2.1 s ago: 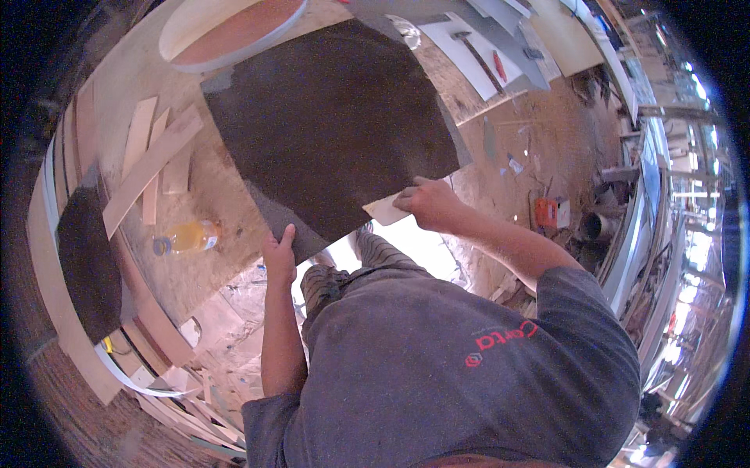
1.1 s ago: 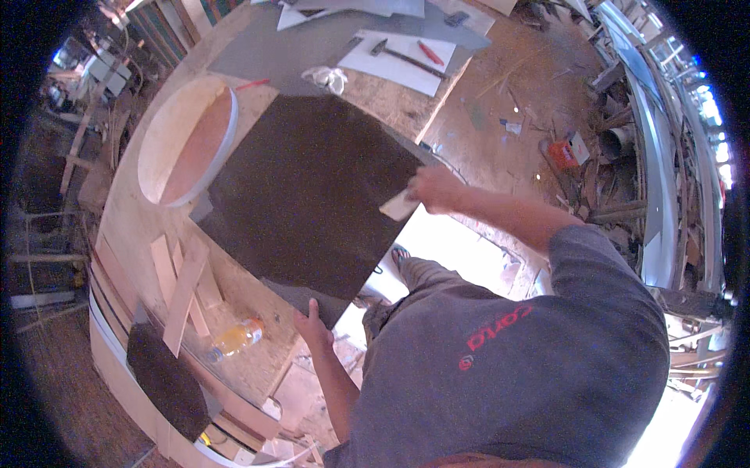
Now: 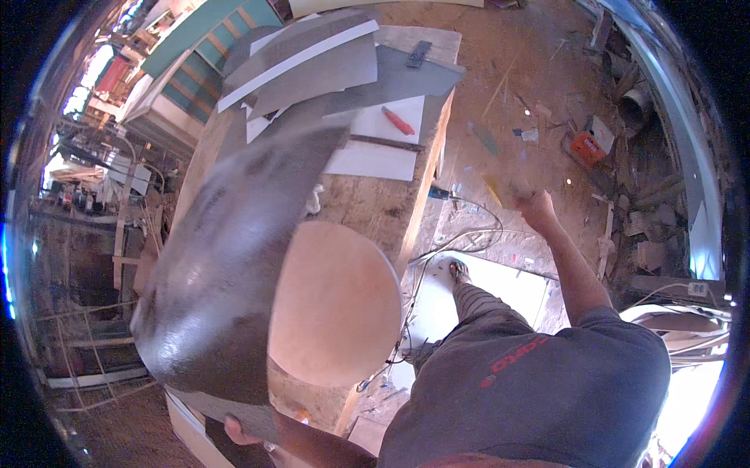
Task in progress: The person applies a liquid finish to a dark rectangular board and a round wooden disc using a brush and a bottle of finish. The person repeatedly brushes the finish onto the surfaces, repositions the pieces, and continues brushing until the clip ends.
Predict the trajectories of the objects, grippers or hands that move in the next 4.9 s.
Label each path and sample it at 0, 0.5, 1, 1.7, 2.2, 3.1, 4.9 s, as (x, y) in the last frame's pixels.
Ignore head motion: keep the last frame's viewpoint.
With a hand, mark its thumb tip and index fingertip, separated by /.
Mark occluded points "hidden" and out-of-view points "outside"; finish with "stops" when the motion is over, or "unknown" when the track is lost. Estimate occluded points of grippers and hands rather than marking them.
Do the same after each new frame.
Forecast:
dark rectangular laminate sheet: (223, 269) (245, 58) (293, 105) stops
flat pale spreader card: (506, 191) (540, 166) (486, 168) (309, 296) (306, 367) (391, 203) (417, 199)
plastic bottle of amber finish: (285, 430) (285, 430) (285, 430) (285, 430) (285, 430) (266, 391) (278, 346)
left hand: (237, 399)/(210, 400) (235, 135)/(234, 129) (350, 263)/(349, 266) (365, 443)/(366, 443) (330, 442)/(320, 450) (283, 397)/(263, 392) (282, 355)/(278, 345)
right hand: (513, 202)/(519, 196) (546, 175)/(548, 168) (498, 177)/(495, 168) (321, 290)/(314, 287) (323, 365)/(320, 360) (402, 214)/(409, 201) (427, 202)/(428, 197)

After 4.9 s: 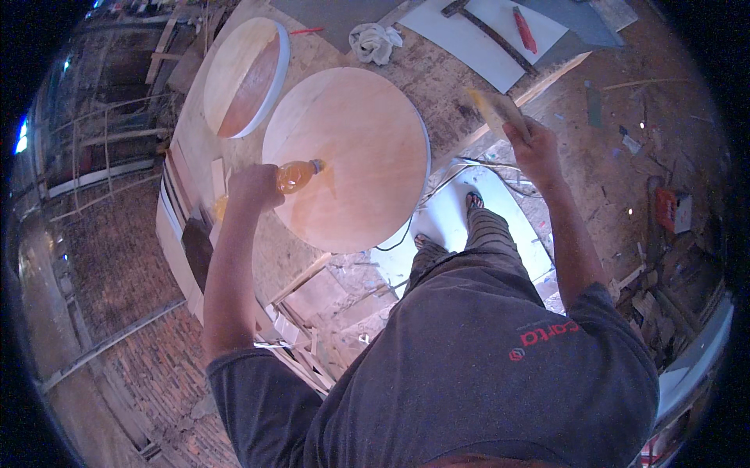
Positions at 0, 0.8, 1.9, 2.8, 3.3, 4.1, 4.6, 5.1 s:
flat pale spreader card: (498, 113) (337, 183) (332, 185) (358, 162) (376, 231) (406, 205) (354, 138) (407, 87)
plastic bottle of amber finish: (272, 185) (300, 194) (257, 287) (295, 326) (316, 331) (323, 340) (340, 345) (371, 339)
left hand: (272, 196)/(273, 183) (311, 204)/(305, 184) (264, 285)/(252, 279) (296, 320)/(284, 320) (316, 325)/(304, 326) (325, 335)/(313, 336) (336, 336)/(324, 343) (365, 329)/(354, 340)
right hand: (507, 124)/(511, 119) (361, 199)/(347, 184) (345, 193)/(337, 184) (374, 156)/(365, 152) (387, 236)/(385, 232) (419, 200)/(415, 199) (364, 118)/(357, 124) (408, 67)/(407, 79)

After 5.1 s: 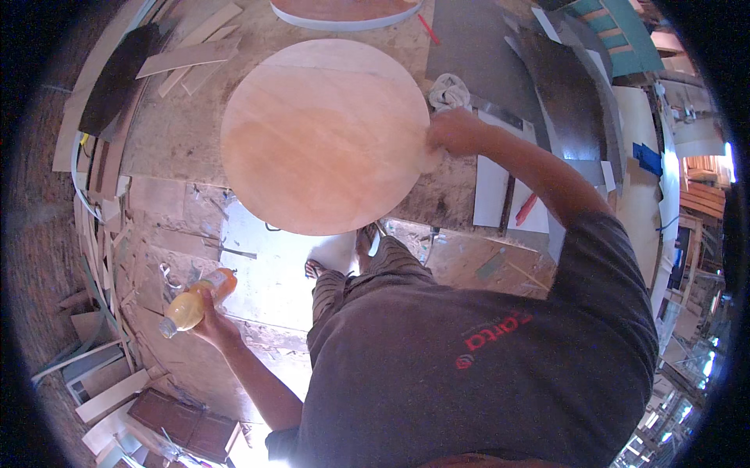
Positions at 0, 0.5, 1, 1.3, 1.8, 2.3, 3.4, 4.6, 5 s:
flat pale spreader card: (429, 152) (381, 128) (384, 164) (382, 145) (353, 203) (350, 240) (398, 141) (373, 179) (348, 154)
plastic bottle of amber finish: (198, 302) (200, 302) (220, 302) (234, 321) (256, 350) (241, 332) (228, 312) (175, 271) (176, 272)
left hand: (205, 292)/(184, 293) (211, 291)/(186, 290) (230, 296)/(210, 290) (246, 314)/(227, 307) (260, 342)/(250, 343) (244, 323)/(233, 323) (233, 302)/(221, 305) (181, 266)/(175, 263) (185, 266)/(178, 260)
right hand: (448, 144)/(435, 149) (395, 127)/(387, 122) (399, 171)/(387, 165) (392, 150)/(384, 142) (375, 206)/(364, 201) (366, 218)/(363, 209) (422, 139)/(403, 135) (396, 190)/(389, 183) (358, 170)/(353, 160)

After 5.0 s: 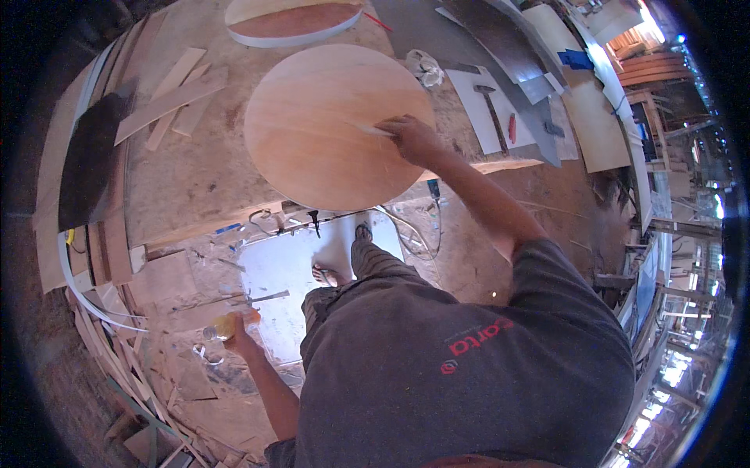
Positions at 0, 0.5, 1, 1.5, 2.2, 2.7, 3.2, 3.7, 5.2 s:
flat pale spreader card: (375, 130) (366, 176) (323, 131) (341, 165) (332, 122) (296, 209) (306, 122) (275, 112) (411, 177)
plastic bottle of amber finish: (231, 325) (240, 341) (223, 313) (186, 283) (157, 256) (129, 230) (133, 184) (139, 188) (139, 173)
left hand: (239, 314)/(227, 314) (245, 331)/(234, 336) (229, 305)/(218, 308) (202, 281)/(187, 274) (180, 263)/(166, 244) (148, 229)/(137, 216) (153, 181)/(143, 174) (160, 191)/(147, 181) (280, 71)/(269, 77)
right hand: (390, 139)/(381, 134) (393, 174)/(386, 172) (349, 133)/(336, 129) (372, 169)/(360, 166) (336, 128)/(333, 124) (323, 211)/(319, 209) (313, 140)/(316, 139) (279, 131)/(285, 126) (424, 185)/(412, 181)

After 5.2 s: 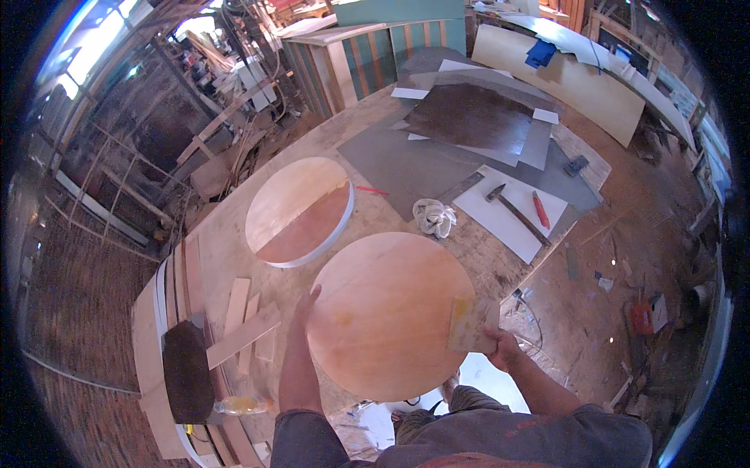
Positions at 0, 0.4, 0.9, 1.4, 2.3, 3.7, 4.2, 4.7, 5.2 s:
flat pale spreader card: (472, 324) (473, 320) (422, 289) (342, 288) (489, 348) (374, 288) (415, 306) (493, 364) (500, 296)
plastic bottle of amber finish: (241, 406) (241, 406) (241, 406) (241, 406) (241, 406) (241, 406) (239, 406) (239, 406) (259, 382)
round flat-topped wooden disc: (393, 316) (398, 333) (391, 355) (384, 350) (391, 342) (397, 311) stops
left hand: (318, 285)/(313, 287) (325, 322)/(314, 322) (337, 404)/(341, 399) (400, 421)/(404, 416) (332, 401)/(346, 401) (336, 427)/(338, 436) (268, 403)/(239, 412) (249, 394)/(239, 394) (279, 372)/(268, 364)
right hand: (486, 328)/(476, 324) (488, 319)/(480, 315) (429, 278)/(426, 280) (338, 255)/(340, 253) (502, 350)/(490, 348) (389, 287)/(381, 284) (431, 294)/(420, 296) (515, 350)/(505, 348) (498, 312)/(500, 295)

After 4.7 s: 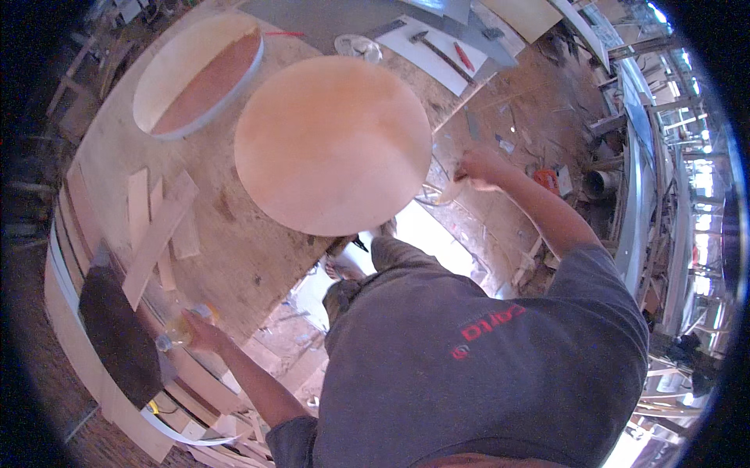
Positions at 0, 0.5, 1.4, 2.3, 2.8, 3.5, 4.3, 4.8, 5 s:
flat pale spreader card: (450, 191) (453, 116) (524, 129) (521, 128) (521, 129) (485, 141) (375, 144) (377, 140) (382, 141)
plastic bottle of amber finish: (187, 328) (216, 250) (376, 89) (371, 77) (370, 85) (332, 127) (243, 193) (201, 258) (206, 253)
left hand: (190, 310)/(180, 318) (226, 243)/(207, 239) (334, 113)/(330, 100) (338, 108)/(332, 89) (340, 117)/(328, 96) (305, 163)/(287, 146) (270, 201)/(254, 185) (221, 245)/(201, 242) (230, 237)/(204, 240)
right hand: (471, 174)/(458, 173) (456, 131)/(453, 117) (527, 141)/(522, 134) (527, 137)/(520, 133) (525, 136)/(519, 133) (487, 151)/(481, 147) (398, 158)/(386, 143) (396, 151)/(389, 141) (401, 153)/(394, 142)

